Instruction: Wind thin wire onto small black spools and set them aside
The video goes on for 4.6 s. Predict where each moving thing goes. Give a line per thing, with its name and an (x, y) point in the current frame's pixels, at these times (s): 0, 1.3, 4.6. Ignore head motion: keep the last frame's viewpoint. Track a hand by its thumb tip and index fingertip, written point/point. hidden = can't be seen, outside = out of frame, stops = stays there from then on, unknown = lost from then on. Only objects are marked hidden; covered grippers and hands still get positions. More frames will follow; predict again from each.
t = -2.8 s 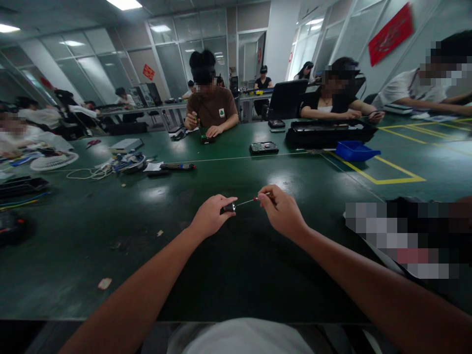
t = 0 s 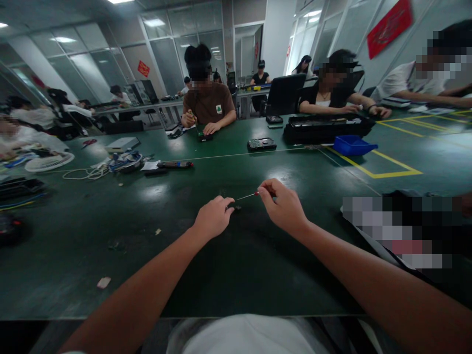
small black spool with silver rim: (229, 206) (197, 201) hidden
left hand: (233, 207)/(234, 203) (204, 186)/(206, 187) unknown

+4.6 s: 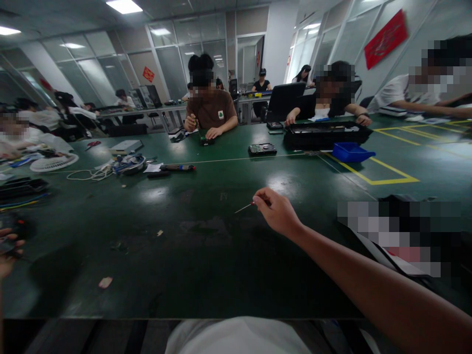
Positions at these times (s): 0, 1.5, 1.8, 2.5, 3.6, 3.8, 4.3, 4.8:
small black spool with silver rim: hidden hidden hidden (49, 229) (226, 204) stops
right hand: (255, 198)/(254, 201) (254, 199)/(253, 202) (253, 199)/(253, 203) (253, 200)/(252, 203) (258, 197)/(255, 191) (258, 198)/(254, 193) (258, 199)/(255, 198) (258, 200)/(252, 197)

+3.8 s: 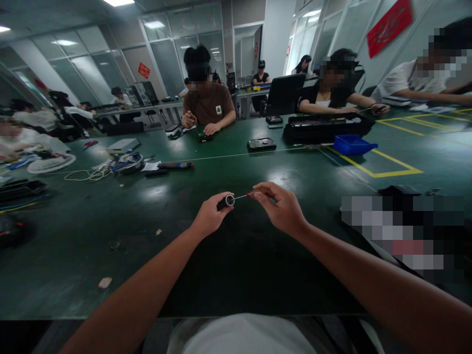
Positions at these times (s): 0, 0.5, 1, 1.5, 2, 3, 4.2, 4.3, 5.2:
right hand: (255, 194)/(252, 189) (256, 195)/(252, 194) (256, 196)/(250, 193) (255, 197)/(249, 194) (256, 190)/(254, 191) (258, 190)/(255, 189) (251, 193)/(259, 202) (251, 193)/(265, 208) (252, 198)/(249, 194)

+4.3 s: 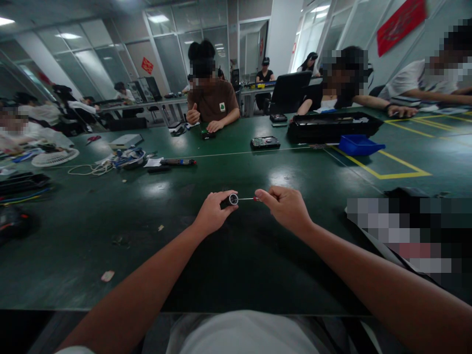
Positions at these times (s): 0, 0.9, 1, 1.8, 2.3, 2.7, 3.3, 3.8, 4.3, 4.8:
small black spool with silver rim: (230, 201) (228, 200) (228, 200) (229, 202) (231, 203) (230, 202) (231, 201) (231, 202) (229, 200) (220, 194)
left hand: (236, 206)/(238, 193) (234, 205)/(236, 193) (234, 205)/(236, 193) (235, 206)/(237, 195) (236, 207)/(239, 195) (235, 207)/(238, 194) (236, 207)/(237, 194) (237, 209)/(237, 196) (235, 204)/(234, 193) (227, 193)/(225, 190)
right hand: (256, 191)/(270, 207) (256, 197)/(254, 192) (256, 197)/(253, 194) (259, 193)/(253, 195) (262, 185)/(259, 190) (263, 184)/(261, 189) (260, 188)/(258, 192) stops

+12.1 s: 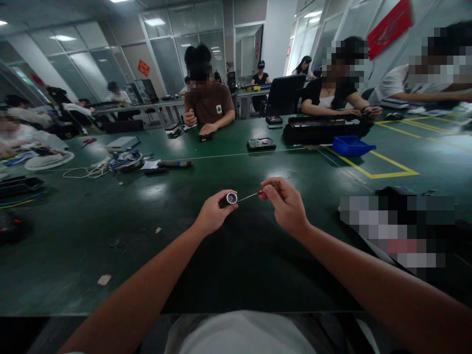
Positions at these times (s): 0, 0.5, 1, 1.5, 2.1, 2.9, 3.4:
thin metal tool with red handle: (257, 194) (252, 193) (251, 194) (251, 193) (248, 196) stops
right hand: (265, 187)/(262, 185) (257, 191)/(255, 189) (254, 192)/(255, 191) (255, 188)/(255, 191) (250, 193)/(254, 198) (254, 189)/(250, 193) (254, 189)/(249, 193)

